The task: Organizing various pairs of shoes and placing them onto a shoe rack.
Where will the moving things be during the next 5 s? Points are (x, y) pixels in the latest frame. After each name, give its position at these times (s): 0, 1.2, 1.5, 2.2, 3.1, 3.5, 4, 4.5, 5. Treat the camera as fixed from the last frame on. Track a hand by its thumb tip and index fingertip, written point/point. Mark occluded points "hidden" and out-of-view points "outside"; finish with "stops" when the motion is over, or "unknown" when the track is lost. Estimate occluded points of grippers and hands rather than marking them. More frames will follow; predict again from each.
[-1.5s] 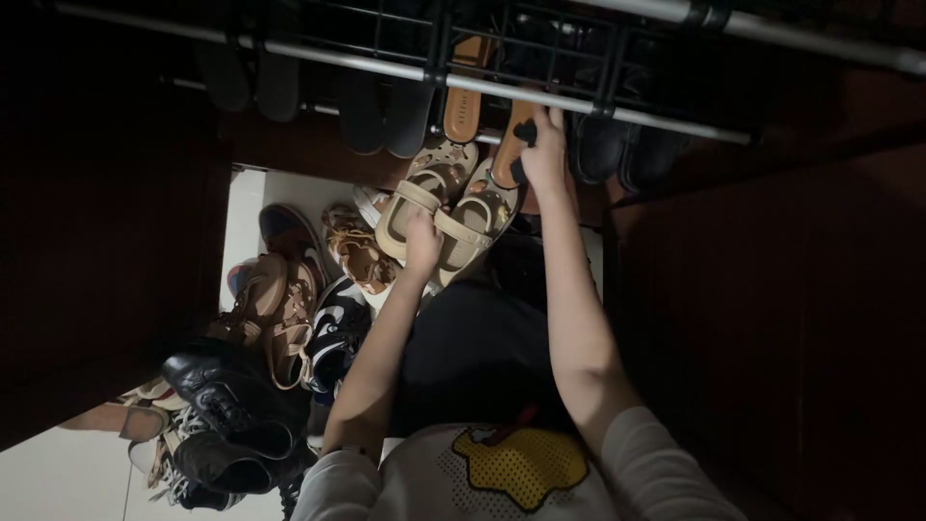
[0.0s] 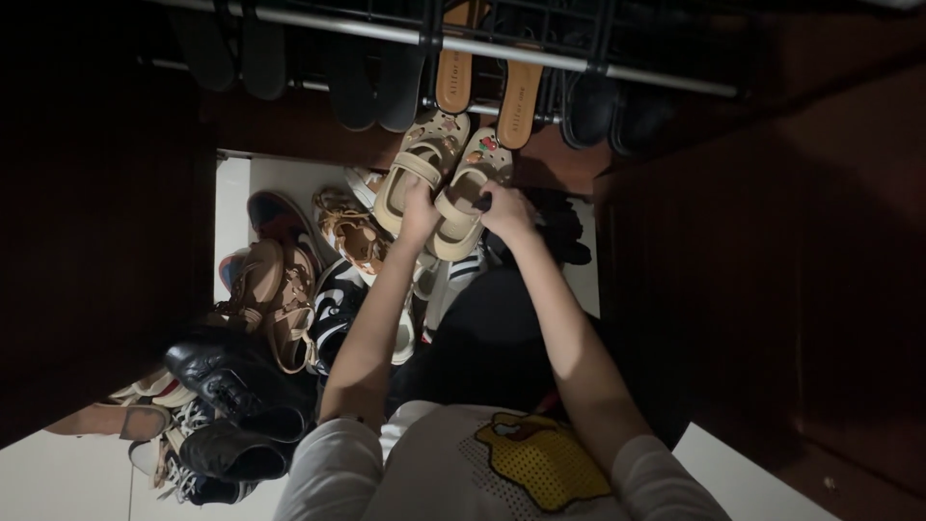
pair of beige clogs with charms: (444, 184) (505, 195) (598, 149) (651, 60) (636, 61) (501, 161) (395, 247) stops
small black fabric piece: (482, 203) (551, 288) (626, 255) (674, 160) (670, 124) (538, 225) (432, 267) (437, 259) (467, 232)
left hand: (454, 193)/(442, 166) (486, 251)/(491, 229) (575, 209)/(592, 186) (649, 103)/(655, 69) (665, 122)/(658, 60) (559, 250)/(540, 192) (428, 264)/(414, 235) (416, 247)/(408, 235) (410, 251)/(408, 228)
right hand: (475, 212)/(485, 192) (534, 246)/(559, 249) (636, 211)/(645, 234) (692, 116)/(704, 130) (687, 86)/(711, 87) (550, 199)/(565, 210) (437, 245)/(441, 229) (438, 250)/(451, 227) (461, 244)/(462, 216)

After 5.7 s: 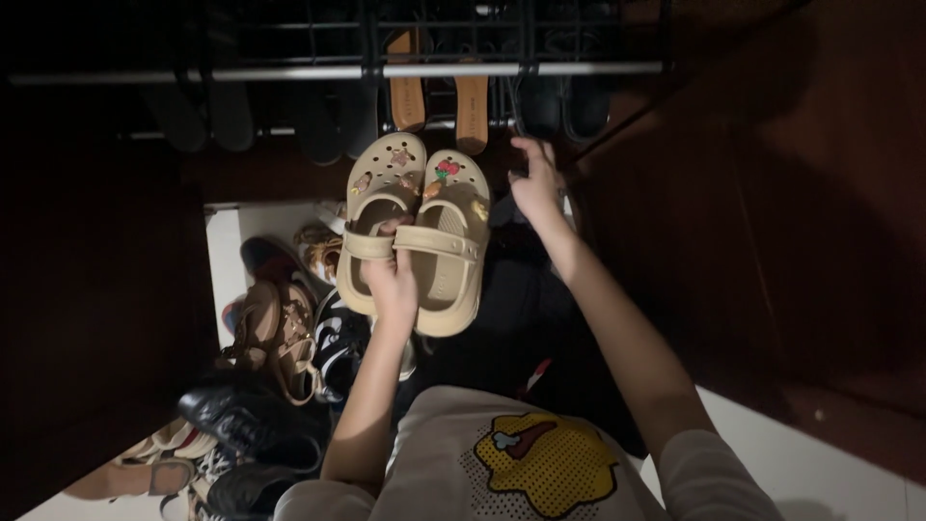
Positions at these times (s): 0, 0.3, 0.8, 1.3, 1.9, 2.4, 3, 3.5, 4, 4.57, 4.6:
pair of beige clogs with charms: (417, 232) (450, 210) (471, 186) (457, 185) (409, 238) (398, 234) (422, 209) (442, 183) (461, 162) (469, 157) (470, 156)
pair of black slides: (561, 101) (561, 101) (563, 107) (553, 111) (538, 162) (573, 155) (597, 67) (598, 61) (603, 31) (605, 16) (606, 15)
small black fabric piece: (518, 171) (530, 148) (548, 114) (554, 105) (556, 178) (598, 219) (597, 90) (592, 92) (593, 50) stops
left hand: (404, 236)/(404, 219) (438, 222)/(440, 205) (458, 197)/(461, 181) (444, 197)/(446, 183) (394, 252)/(394, 239) (376, 255)/(379, 240) (401, 228)/(402, 215) (422, 211)/(421, 196) (437, 192)/(436, 176) (445, 180)/(445, 162) (445, 180)/(445, 163)
right hand: (511, 176)/(514, 142) (546, 143)/(541, 98) (555, 126)/(547, 92) (553, 104)/(550, 86) (554, 174)/(549, 144) (589, 200)/(594, 165) (590, 86)/(606, 40) (588, 91)/(603, 42) (595, 50)/(601, 7) (595, 49)/(593, 26) (597, 51)/(595, 31)

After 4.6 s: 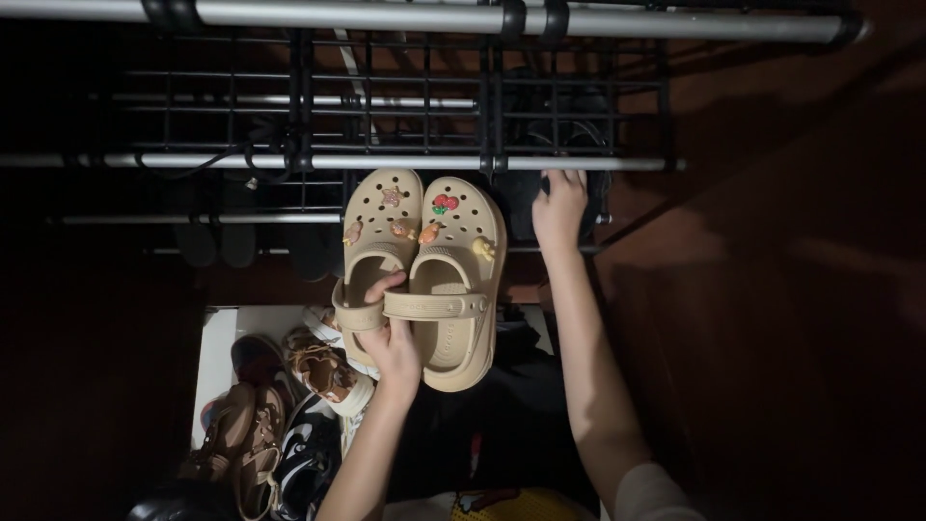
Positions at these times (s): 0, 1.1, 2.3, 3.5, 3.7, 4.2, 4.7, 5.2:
pair of beige clogs with charms: (421, 275) (486, 311) (516, 248) (509, 231) (508, 235) (510, 229) (516, 225) (520, 222)
small black fabric piece: (546, 184) hidden hidden hidden hidden (529, 280) hidden hidden
left hand: (397, 295)/(398, 280) (481, 315)/(487, 302) (525, 261)/(522, 250) (528, 258)/(515, 218) (497, 281)/(492, 240) (495, 245)/(501, 224) (518, 243)/(502, 228) (516, 238)/(511, 237)
right hand: (548, 186)/(544, 171) (519, 367)/(547, 299) (556, 279)/(566, 261) (552, 253)/(573, 224) (555, 254)/(568, 228) (556, 243)/(562, 232) (552, 249)/(558, 237) (551, 246)/(552, 245)

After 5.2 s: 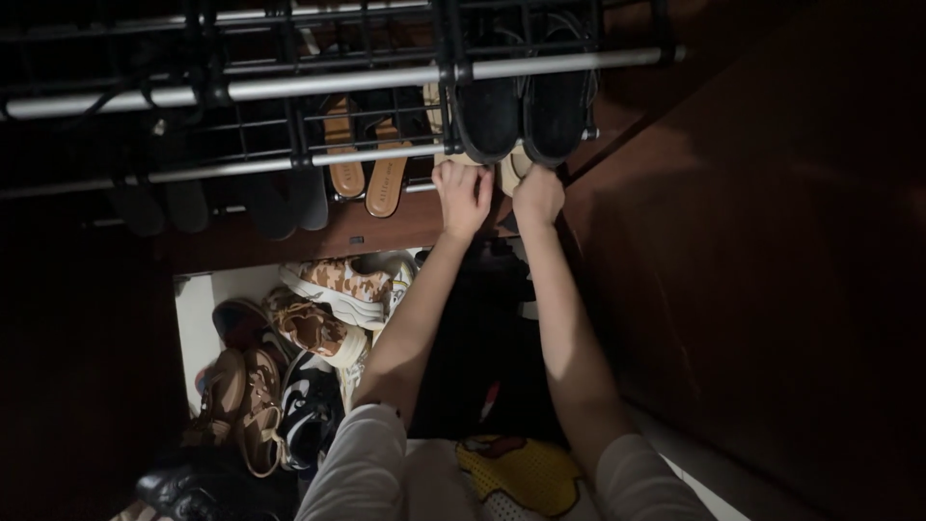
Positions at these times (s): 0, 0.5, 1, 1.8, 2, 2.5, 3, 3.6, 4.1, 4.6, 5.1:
pair of beige clogs with charms: (492, 156) (465, 156) stops
tan-soled sandal: (386, 171) (386, 171) (372, 154) (386, 155) (383, 156) (374, 158) stops
tan-soled sandal: (344, 155) (344, 155) (336, 138) (341, 158) (336, 166) (325, 169) stops
small black fabric piece: hidden hidden hidden hidden hidden (334, 271) (308, 373) (344, 507) outside hidden hidden
left hand: (488, 175)/(483, 174) (354, 194)/(343, 193) (361, 170)/(336, 155) (371, 195)/(346, 181) (372, 212)/(345, 194) (328, 290)/(304, 277) (302, 386)/(285, 378) outside outside unknown
right hand: (529, 180)/(530, 178) (409, 213)/(409, 194) (395, 209)/(380, 184) (395, 210)/(391, 189) (383, 207)/(385, 190) (346, 244)/(333, 235) (322, 363)/(321, 343) (383, 473)/(366, 465) outside unknown

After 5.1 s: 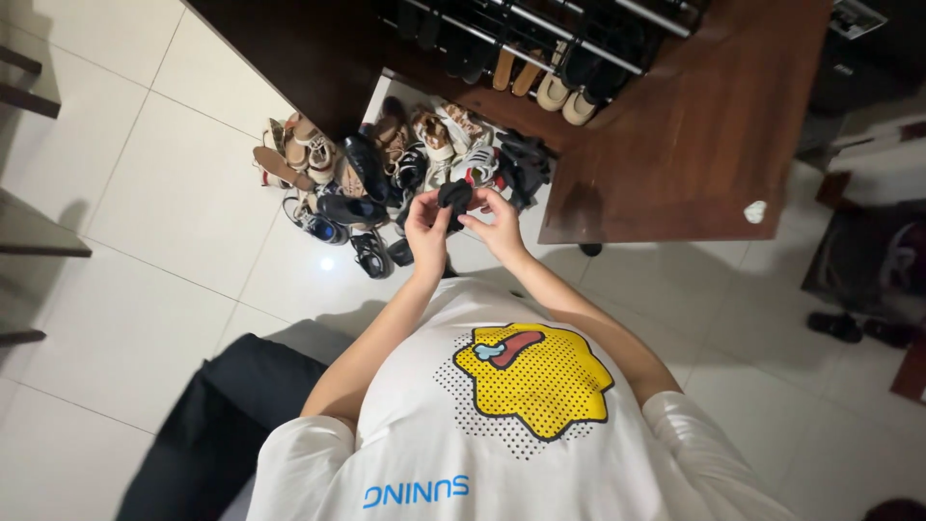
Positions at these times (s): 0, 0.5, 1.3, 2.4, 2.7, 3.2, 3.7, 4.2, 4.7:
small black fabric piece: (456, 197) (464, 197) (460, 202) (478, 187) (490, 169) (491, 173) (481, 189) (498, 170) hidden
black strappy sandal: (518, 166) (518, 166) (518, 166) (518, 166) (518, 166) (512, 166) (507, 167) (511, 160) (498, 152)
left hand: (448, 205)/(440, 193) (457, 207)/(445, 188) (460, 209)/(449, 204) (479, 189)/(472, 192) (494, 167)/(488, 169) (495, 175)/(488, 177) (483, 192)/(476, 193) (502, 171)/(495, 169) (497, 169)/(491, 162)
right hand: (459, 216)/(467, 197) (468, 210)/(474, 201) (490, 213)/(492, 203) (526, 187)/(524, 184) (525, 173)/(526, 167) (526, 170)/(532, 159) (518, 186)/(520, 179) (524, 173)/(527, 169) (507, 172)/(507, 166)

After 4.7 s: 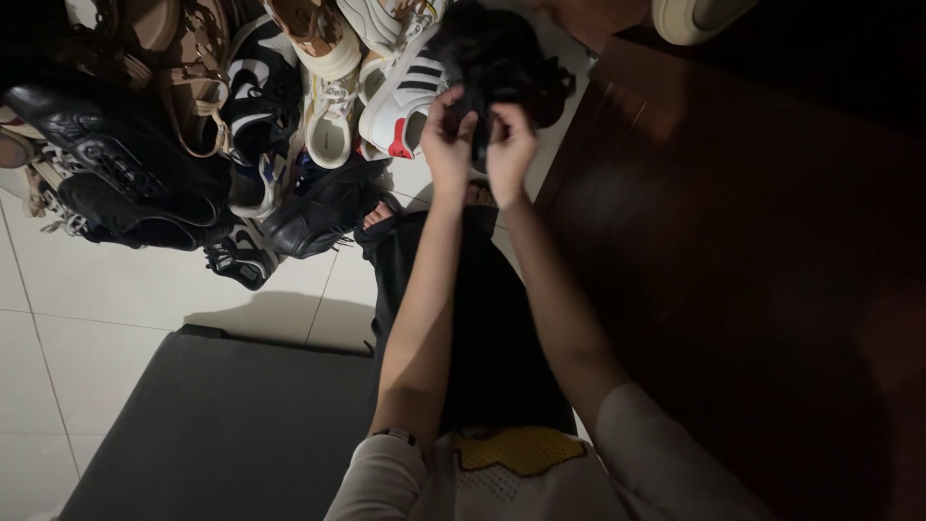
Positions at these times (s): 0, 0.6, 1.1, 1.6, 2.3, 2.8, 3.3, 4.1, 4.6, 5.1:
black strappy sandal: (477, 65) (459, 81) (453, 74) (446, 51) (435, 48) (492, 9) outside outside outside outside
black strappy sandal: (543, 84) (543, 84) (525, 76) (512, 82) (537, 76) (574, 48) (574, 7) outside outside outside
left hand: (473, 115)/(459, 95) (457, 132)/(431, 113) (450, 134)/(439, 131) (440, 116)/(432, 117) (385, 103)/(375, 97) (473, 66)/(461, 63) outside outside outside outside
right hand: (496, 117)/(497, 105) (481, 144)/(476, 140) (530, 95)/(562, 65) (541, 84)/(523, 104) (604, 100)/(574, 107) (606, 84)/(602, 83) (579, 25)/(554, 21) outside outside outside

